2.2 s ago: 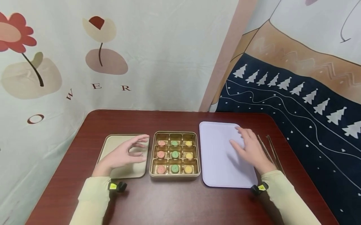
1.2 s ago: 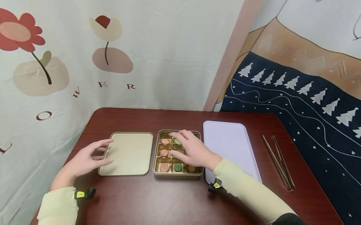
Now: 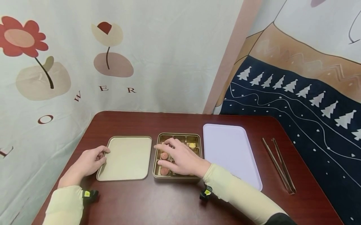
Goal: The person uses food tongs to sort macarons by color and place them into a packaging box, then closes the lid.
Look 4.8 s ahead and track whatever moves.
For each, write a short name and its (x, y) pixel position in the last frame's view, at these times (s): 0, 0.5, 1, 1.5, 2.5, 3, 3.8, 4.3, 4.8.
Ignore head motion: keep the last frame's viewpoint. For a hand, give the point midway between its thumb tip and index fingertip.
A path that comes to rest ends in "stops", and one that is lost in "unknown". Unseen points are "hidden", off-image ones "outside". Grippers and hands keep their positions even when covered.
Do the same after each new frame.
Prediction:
square gold tin lid: (127, 157) (124, 158) (121, 155) (124, 152) (140, 148) (154, 147) (180, 147) (181, 148) (182, 144)
left hand: (102, 156) (98, 156) (94, 153) (95, 150) (110, 147) (125, 145) (152, 144) stops
right hand: (151, 156) (150, 156) (150, 155) (150, 151) (158, 144) (172, 142) (198, 145) (201, 144) (202, 144)

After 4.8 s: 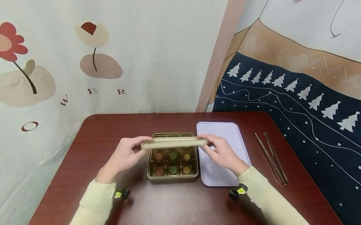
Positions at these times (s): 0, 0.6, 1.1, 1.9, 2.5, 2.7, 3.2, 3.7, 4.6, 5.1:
square gold tin lid: (174, 144) (174, 138) (173, 147) (173, 152) (172, 154) stops
left hand: (145, 146) (146, 134) (146, 138) (146, 144) (146, 147) (146, 147) (145, 146) (155, 144) unknown
right hand: (195, 143) (192, 133) (190, 144) (188, 149) (188, 151) (187, 151) (188, 150) (183, 144) unknown

